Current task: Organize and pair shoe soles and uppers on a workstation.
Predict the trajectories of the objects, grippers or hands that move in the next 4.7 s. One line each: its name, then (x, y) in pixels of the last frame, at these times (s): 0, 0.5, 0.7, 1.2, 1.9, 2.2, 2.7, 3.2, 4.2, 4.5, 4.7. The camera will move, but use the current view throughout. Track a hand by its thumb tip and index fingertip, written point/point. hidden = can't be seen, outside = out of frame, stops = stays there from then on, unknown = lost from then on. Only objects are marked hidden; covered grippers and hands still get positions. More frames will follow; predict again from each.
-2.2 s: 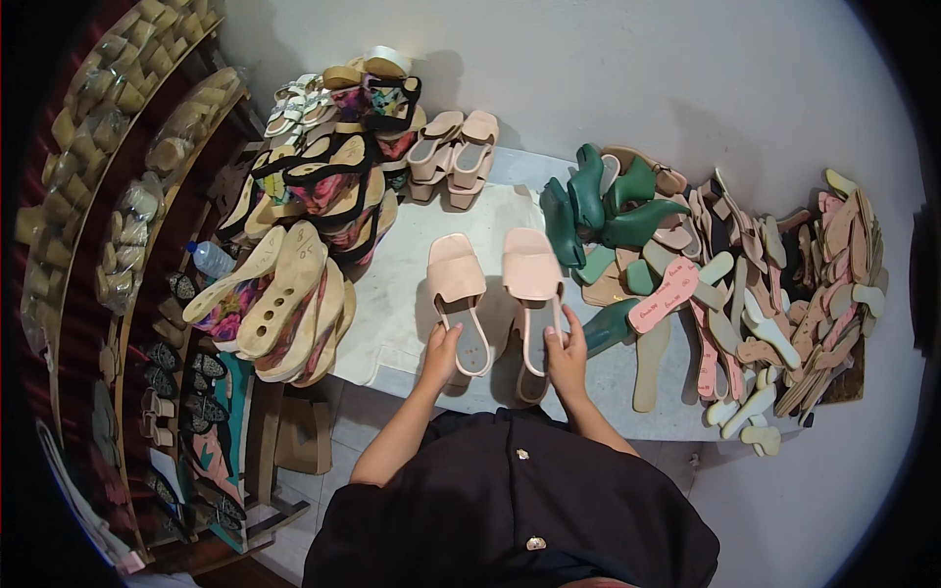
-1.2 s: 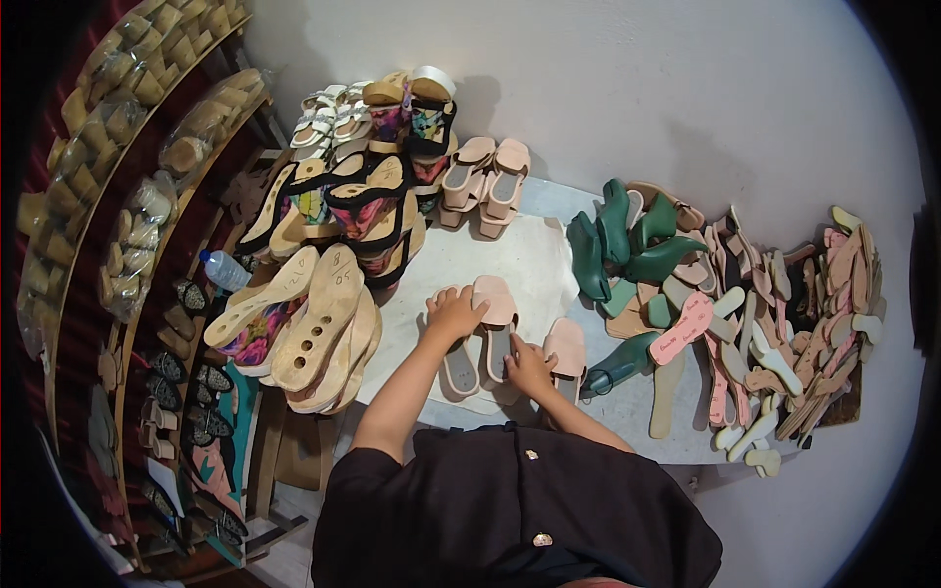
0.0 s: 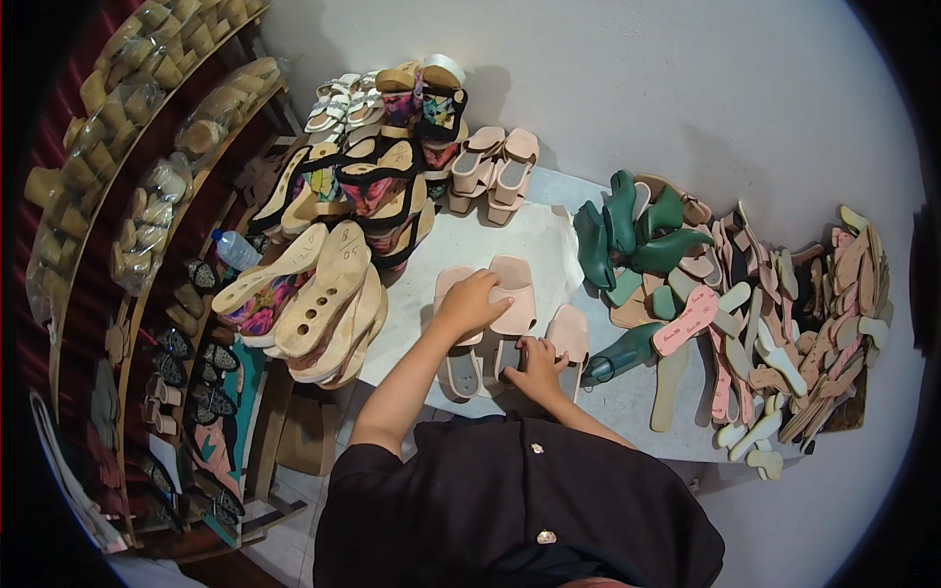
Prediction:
pale pink heeled slide sandal: (459, 338) (470, 334) (481, 317) (505, 327) (502, 330) (510, 324) (538, 192) (519, 162) (512, 150) stops
pale pink heeled slide sandal: (512, 312) (484, 284) (469, 267) (461, 310) (460, 314) (470, 297) (478, 161) (480, 143) stops
left hand: (493, 283)/(489, 276) (440, 256)/(446, 252) (427, 270)/(436, 266) (465, 342)/(465, 337) (438, 293)/(430, 280) (455, 284)/(449, 281) (474, 159)/(470, 164) (495, 145)/(489, 123) (487, 170)/(488, 153) (490, 178)/(487, 158) (491, 180)/(491, 162)
right hand: (508, 368)/(515, 343) (537, 353)/(543, 332) (540, 348)/(546, 330) (527, 349)/(532, 336) (520, 343)/(523, 339) (530, 330)/(531, 327) (566, 204)/(563, 200) (527, 165)/(540, 160) (513, 203)/(516, 155) (517, 201)/(520, 149) (526, 207)/(547, 154)

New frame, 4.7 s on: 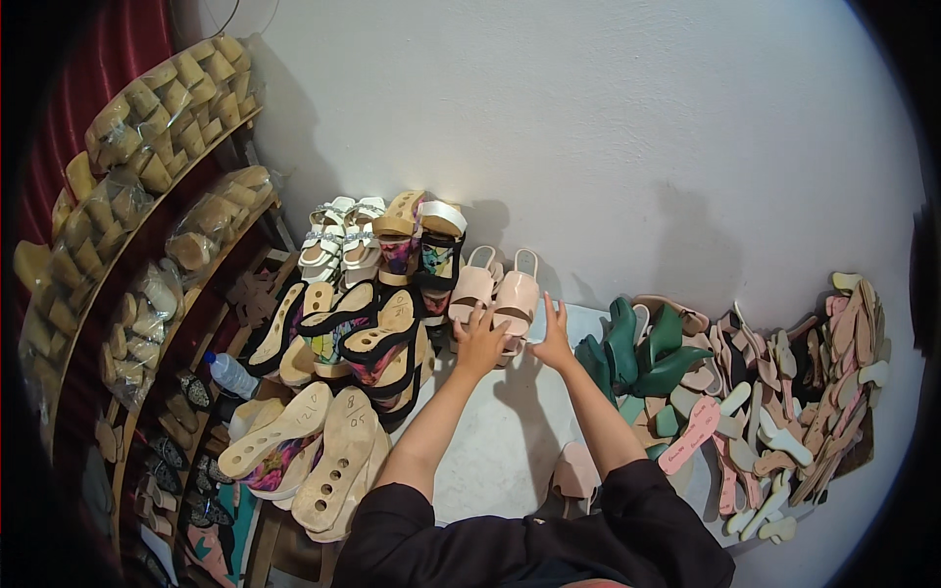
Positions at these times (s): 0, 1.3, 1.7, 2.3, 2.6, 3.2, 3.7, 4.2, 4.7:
pale pink heeled slide sandal: hidden hidden hidden (704, 378) (703, 376) (705, 360) (733, 371) (762, 419) (725, 450)
pink insole with red writing: (690, 434) (690, 434) (690, 434) (709, 433) (713, 479) stops
left hand: (491, 320)/(490, 302) (555, 489)/(554, 459) (556, 493)/(561, 477) (570, 469)/(576, 459) (565, 470)/(571, 460) (561, 467)/(563, 456) (561, 474)/(559, 459) (556, 474)/(549, 453) (552, 473)/(536, 447)
right hand: (528, 347)/(547, 292) (636, 505)/(645, 487) (640, 511)/(646, 494) (659, 452)/(662, 438) (680, 377)/(682, 370) (696, 362)/(699, 360) (730, 384)/(732, 381) (766, 429)/(769, 425) (750, 450)/(751, 446)

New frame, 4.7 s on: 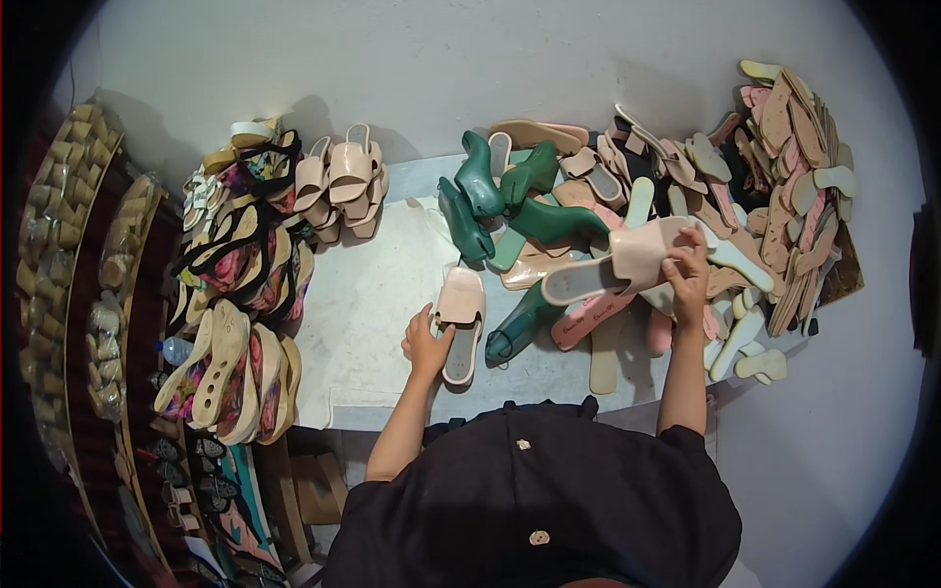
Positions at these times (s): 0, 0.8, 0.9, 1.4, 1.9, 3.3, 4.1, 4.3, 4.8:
pale pink heeled slide sandal: (625, 262) (562, 300) stops
pale pink heeled slide sandal: (598, 179) (598, 179) (598, 179) (600, 176) (620, 186) (611, 276) (609, 261) (603, 282) (608, 271)
pale pink cross-strap heeled sandal: (498, 151) (498, 151) (498, 151) (498, 151) (498, 151) (504, 141) (560, 140) (559, 226) (548, 259)
left hand: (452, 330)/(427, 306) (481, 321)/(453, 298) (492, 317)/(465, 292) (497, 324)/(467, 304) (507, 311)/(478, 283) (525, 119)/(499, 94) (529, 106)/(510, 106) (506, 191)/(505, 195) (447, 284)/(449, 285)
right hand: (671, 261)/(673, 257) (582, 272)/(584, 265) (585, 251)/(588, 238) (590, 186)/(598, 166) (633, 252)/(645, 229) (599, 321)/(620, 299) (597, 311)/(621, 290) (575, 312)/(631, 278) (600, 229)/(603, 219)

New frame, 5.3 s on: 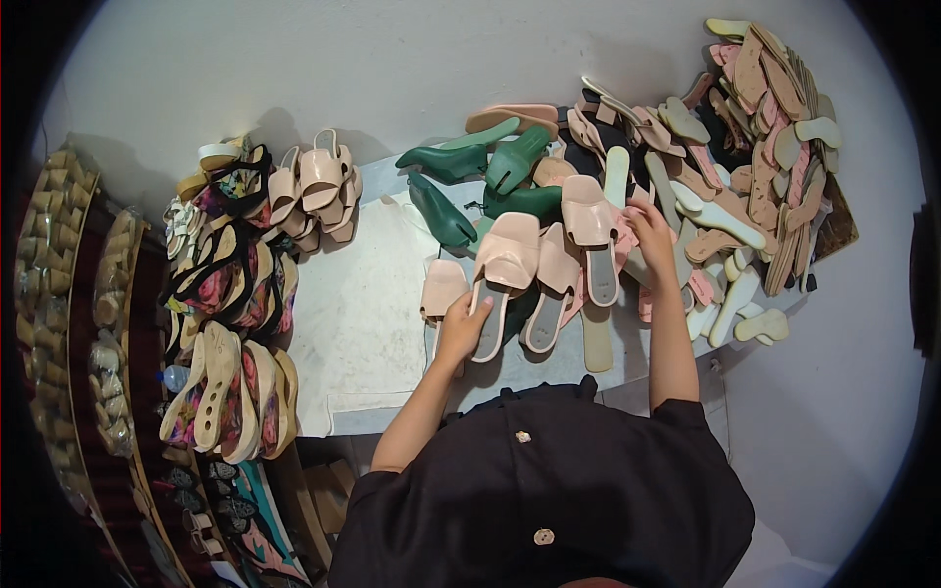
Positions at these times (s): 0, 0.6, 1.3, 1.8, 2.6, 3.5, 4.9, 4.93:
pale pink heeled slide sandal: (553, 284) (553, 284) (549, 280) (513, 284) (324, 180) (313, 152) stops
pale pink cross-strap heeled sandal: (501, 279) (471, 286) (449, 303) (373, 315) (282, 182) (275, 174) stops
left hand: (479, 298)/(485, 297) (460, 307)/(468, 308) (433, 324)/(442, 321) (364, 332)/(374, 328) (300, 204)/(293, 193) (295, 200)/(267, 195) (375, 308)/(345, 286) (379, 313)/(349, 291)
right hand: (630, 213)/(628, 202) (586, 306)/(601, 287) (539, 323)/(567, 289) (526, 338)/(551, 291) (345, 228)/(355, 198) (321, 188)/(330, 156) (414, 296)/(423, 286) (423, 303)/(432, 285)

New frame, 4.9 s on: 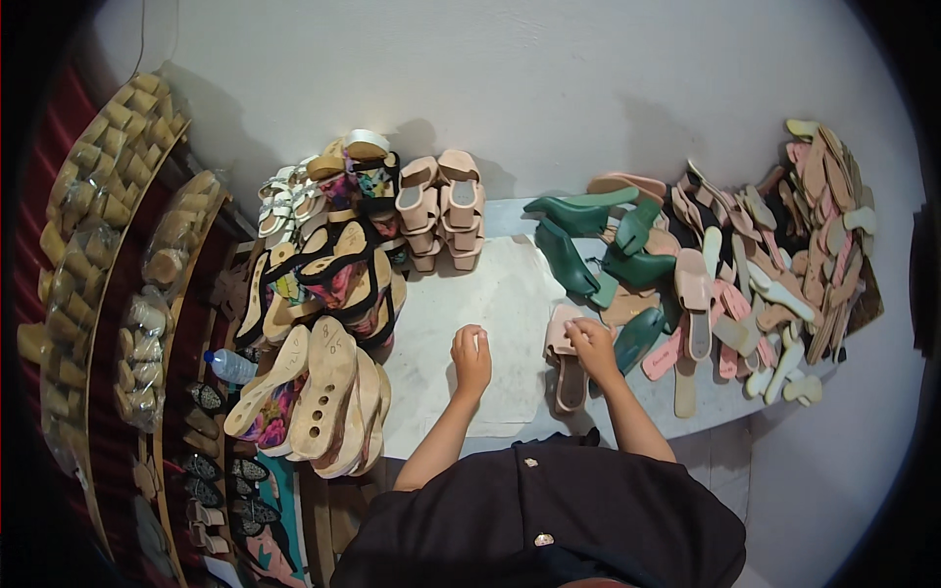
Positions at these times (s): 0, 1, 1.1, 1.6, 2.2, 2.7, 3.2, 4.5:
pale pink heeled slide sandal: (694, 300) (694, 300) (694, 300) (693, 297) (710, 299) (710, 299) (710, 299) (630, 331)
pale pink heeled slide sandal: (731, 212) (731, 212) (731, 212) (731, 212) (731, 205) (735, 234) (641, 314) (562, 354)
left hand: (498, 347)/(470, 321) (577, 387)/(552, 356) (581, 383)/(556, 353) (635, 354)/(613, 327) (636, 334)/(615, 311) (644, 313)/(625, 290) (651, 350)/(644, 340) (577, 386)/(569, 377)
right hand: (556, 343)/(563, 327) (642, 381)/(663, 345) (660, 373)/(681, 339) (697, 348)/(714, 324) (736, 226)/(744, 217) (758, 233)/(755, 227) (708, 297)/(708, 284) (641, 358)/(635, 355)

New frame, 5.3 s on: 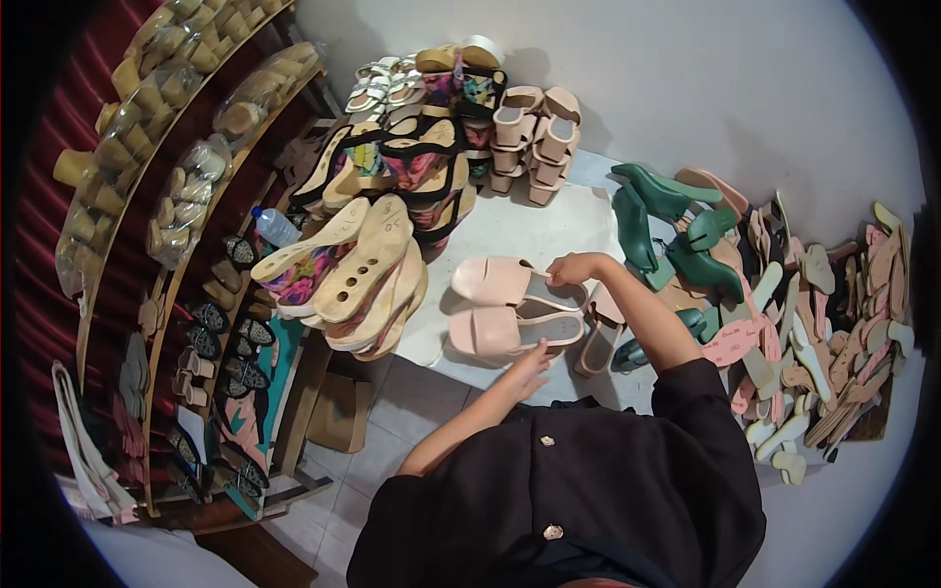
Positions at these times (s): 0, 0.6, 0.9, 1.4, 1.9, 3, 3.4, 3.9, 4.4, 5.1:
pale pink heeled slide sandal: (513, 284) (507, 295) (512, 296) (517, 296) (520, 296) (526, 87) (515, 98) stops
pale pink heeled slide sandal: (512, 332) (520, 343) (518, 347) (520, 344) (547, 347) (566, 108) (564, 112) (563, 109) stops
left hand: (548, 341)/(560, 351) (495, 304)/(503, 303) (481, 300)/(489, 306) (487, 306)/(482, 294) (527, 283)/(525, 274) (546, 87)/(553, 71) (541, 130)/(538, 114) (532, 135)/(536, 121) (568, 198)/(565, 178) (605, 339)/(611, 313)
right hand: (548, 292)/(549, 289) (550, 294)/(552, 279) (547, 336)/(552, 321) (519, 357)/(531, 351) (562, 353)/(563, 347) (584, 107)/(582, 98) (582, 111)/(579, 100) (575, 104)/(584, 92) (610, 194)/(625, 178) (615, 345)/(637, 328)

